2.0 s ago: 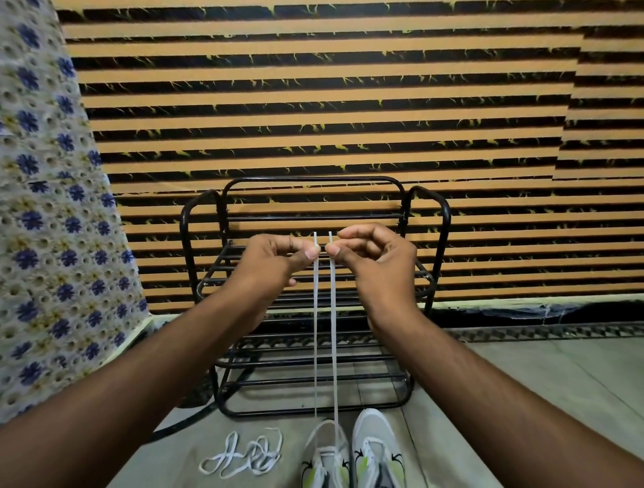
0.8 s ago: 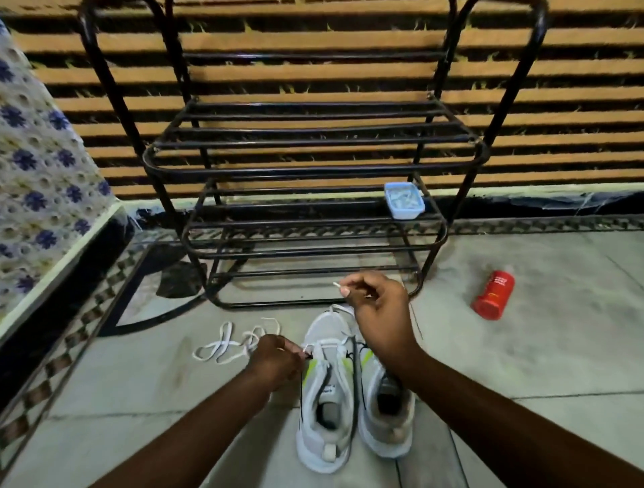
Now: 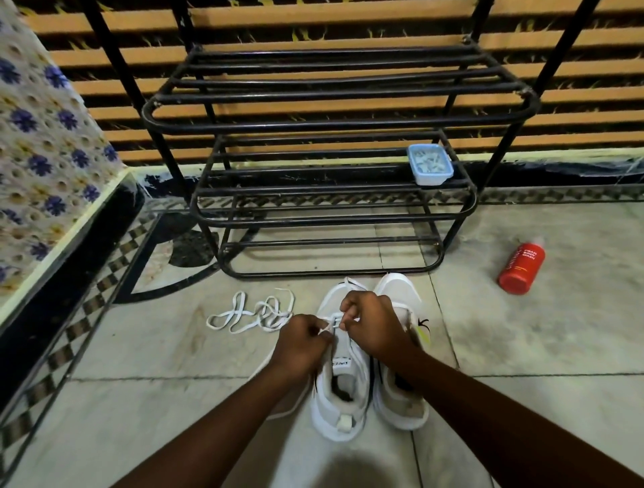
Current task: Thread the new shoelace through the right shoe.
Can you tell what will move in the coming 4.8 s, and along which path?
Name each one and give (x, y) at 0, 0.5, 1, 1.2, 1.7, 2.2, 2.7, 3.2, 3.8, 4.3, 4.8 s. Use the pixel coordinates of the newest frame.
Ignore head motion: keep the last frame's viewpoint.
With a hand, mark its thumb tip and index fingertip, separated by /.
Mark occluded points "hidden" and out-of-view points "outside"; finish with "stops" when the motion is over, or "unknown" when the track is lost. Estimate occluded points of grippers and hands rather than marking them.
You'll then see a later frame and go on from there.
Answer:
white shoelace: (335, 320) (333, 321) (333, 324) (332, 325) (332, 324) (330, 320) (317, 307) (332, 318) (330, 316) (327, 319) (311, 323)
white sneaker with neon green accents: (341, 364) (340, 365) (339, 366) (338, 366) (339, 366) (330, 362) stops
left hand: (326, 334)/(330, 336) (324, 333)/(334, 337) (320, 327)/(330, 327) (318, 327)/(328, 325) (321, 326)/(329, 324) (312, 326)/(321, 321) (282, 287)/(292, 278) (321, 312)/(318, 312) (318, 293)/(316, 305) (325, 312)/(319, 307) (295, 352)/(296, 357)
right hand: (351, 322)/(344, 316) (350, 320)/(342, 314) (342, 323)/(338, 312) (339, 320)/(337, 302) (342, 318)/(336, 295) (346, 355)/(348, 347) (347, 361)/(345, 357) (347, 349)/(344, 347) (346, 354)/(342, 347) (343, 354)/(340, 345) (341, 368)/(342, 359)

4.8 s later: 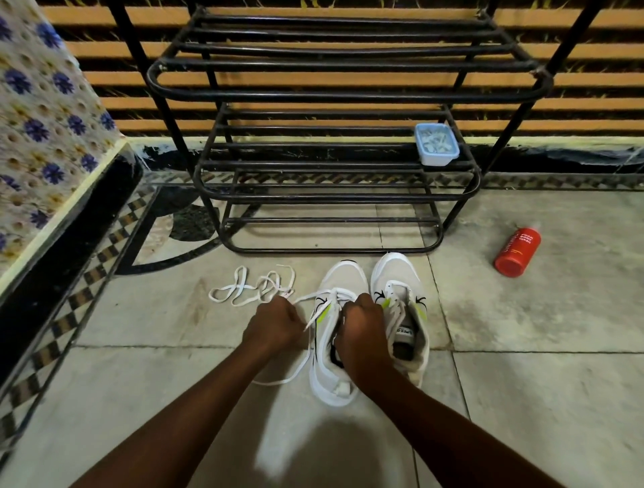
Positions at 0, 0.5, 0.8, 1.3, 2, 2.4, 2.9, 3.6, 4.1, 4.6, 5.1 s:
white shoelace: (312, 298) (316, 296) (319, 296) (298, 292) (281, 304) (277, 304) (278, 303) (279, 304) (278, 305) (365, 295) (368, 285)
white sneaker with neon green accents: (327, 334) (337, 334) (339, 333) (338, 334) (342, 336) (343, 336) stops
left hand: (297, 325)/(297, 329) (308, 324)/(302, 325) (297, 298)/(297, 304) (304, 234)/(310, 235) (336, 295)/(350, 305) (340, 300)/(350, 304) (340, 301)/(349, 302) (344, 302)/(351, 306) (332, 306)/(351, 303) (347, 304)/(348, 289) (343, 307)/(345, 289)
right hand: (341, 340)/(343, 331) (345, 310)/(358, 306) (355, 307)/(359, 298) (353, 305)/(358, 295) (366, 300)/(364, 293) (367, 304)/(367, 295) (367, 304)/(367, 297) (365, 299)/(362, 297) (365, 288)/(362, 285) (391, 282)/(382, 261) (390, 280)/(380, 263)

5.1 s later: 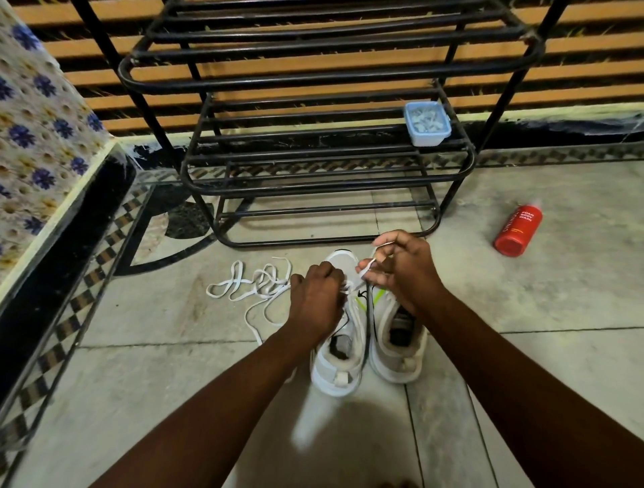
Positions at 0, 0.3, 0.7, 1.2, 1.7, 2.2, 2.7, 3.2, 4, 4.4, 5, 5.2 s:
white shoelace: (362, 273) (350, 287) (364, 265) (368, 263) (361, 292) (356, 272) (358, 270) (358, 256) (361, 252) (355, 274) (329, 290) (328, 292)
left hand: (339, 297)/(341, 278) (339, 295)/(342, 282) (337, 297)/(341, 280) (335, 298)/(340, 281) (338, 299)/(341, 281) (337, 296)/(341, 285) (332, 289)/(343, 274) (329, 237)/(331, 242) (341, 269)/(334, 261) (346, 324)/(332, 306) (321, 309)/(328, 305) (321, 309)/(329, 304)
right hand: (385, 266)/(373, 250) (364, 288)/(361, 287) (378, 225)/(382, 235) (381, 255)/(377, 253) (369, 295)/(372, 282) (361, 273)/(372, 273) (381, 245)/(380, 252) (401, 225)/(390, 233) (398, 228)/(390, 226) (381, 269)/(369, 275) (336, 293)/(334, 285) (343, 295)/(334, 297)

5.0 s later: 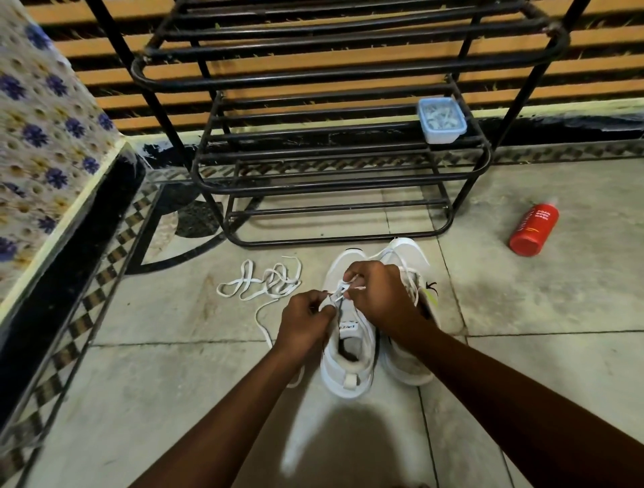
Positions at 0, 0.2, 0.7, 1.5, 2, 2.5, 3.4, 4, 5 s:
white shoelace: (341, 290) (339, 292) (339, 292) (340, 293) (344, 292) (331, 289) (316, 284) (315, 277) (319, 298)
left hand: (333, 309)/(340, 306) (334, 309)/(342, 304) (332, 316)/(336, 306) (338, 316)/(338, 302) (333, 297)/(334, 298) (311, 279)/(313, 279) (296, 239)/(301, 249) (314, 248)/(284, 261) (315, 295)/(318, 294)
right hand: (349, 293)/(346, 285) (355, 295)/(346, 297) (347, 294)/(350, 290) (345, 293)/(345, 289) (345, 296)/(346, 293) (354, 319)/(349, 317) (348, 314)/(345, 313) (352, 332)/(349, 329) (355, 307)/(355, 304)

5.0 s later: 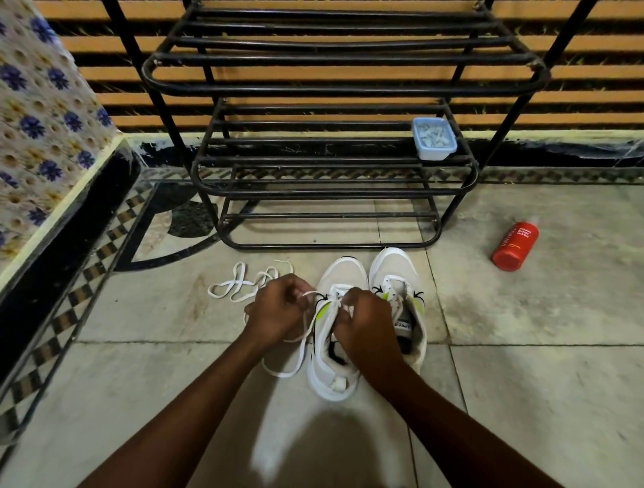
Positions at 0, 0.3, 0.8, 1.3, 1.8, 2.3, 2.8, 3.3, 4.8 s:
white shoelace: (310, 302) (309, 265) (295, 266) (305, 286) (329, 286) (338, 282) (325, 277) (332, 283) (348, 288)
white sneaker with neon green accents: (328, 330) (335, 332) (335, 332) (335, 332) (339, 329) (341, 331) (340, 329) (339, 331) (343, 334)
left hand: (307, 298)/(310, 298) (309, 263)/(313, 258) (239, 291)/(245, 291) (244, 312)/(244, 318) (332, 298)/(326, 293) (341, 294)/(331, 294) (328, 303)/(320, 307) (339, 297)/(330, 299) (334, 302)/(343, 304)
right hand: (346, 311)/(345, 308) (313, 273)/(312, 264) (357, 244)/(353, 256) (360, 251)/(354, 246) (358, 293)/(370, 274) (340, 308)/(357, 265) (346, 259)/(345, 249) (347, 317)/(357, 307) (362, 306)/(360, 297)

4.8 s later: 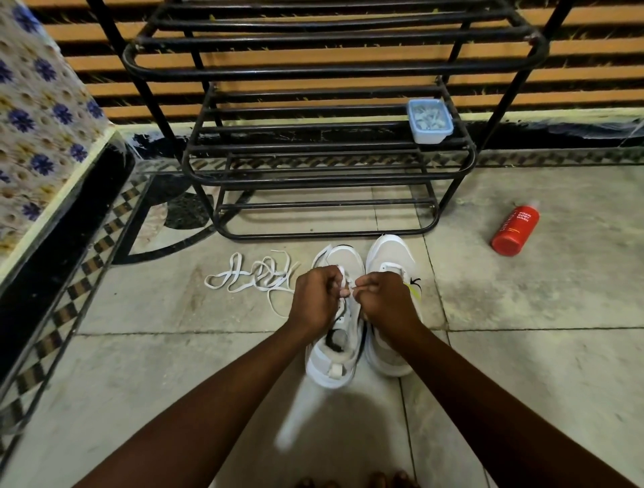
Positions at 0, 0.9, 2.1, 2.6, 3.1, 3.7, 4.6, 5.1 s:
white shoelace: (343, 277) (360, 277) (353, 288) (383, 264) (348, 286) (365, 260) (356, 251) (359, 253)
left hand: (330, 290)/(339, 293) (345, 296)/(329, 260) (335, 298)/(330, 269) (341, 296)/(332, 274) (341, 297)/(332, 279) (370, 273)/(368, 255) (318, 245)/(320, 239) (344, 321)/(338, 296)
right hand: (358, 294)/(356, 285) (385, 269)/(375, 254) (375, 292)/(371, 283) (389, 239)/(386, 254) (376, 287)/(374, 285) (377, 247)/(372, 247) (423, 283)/(415, 285) (382, 269)/(384, 273)

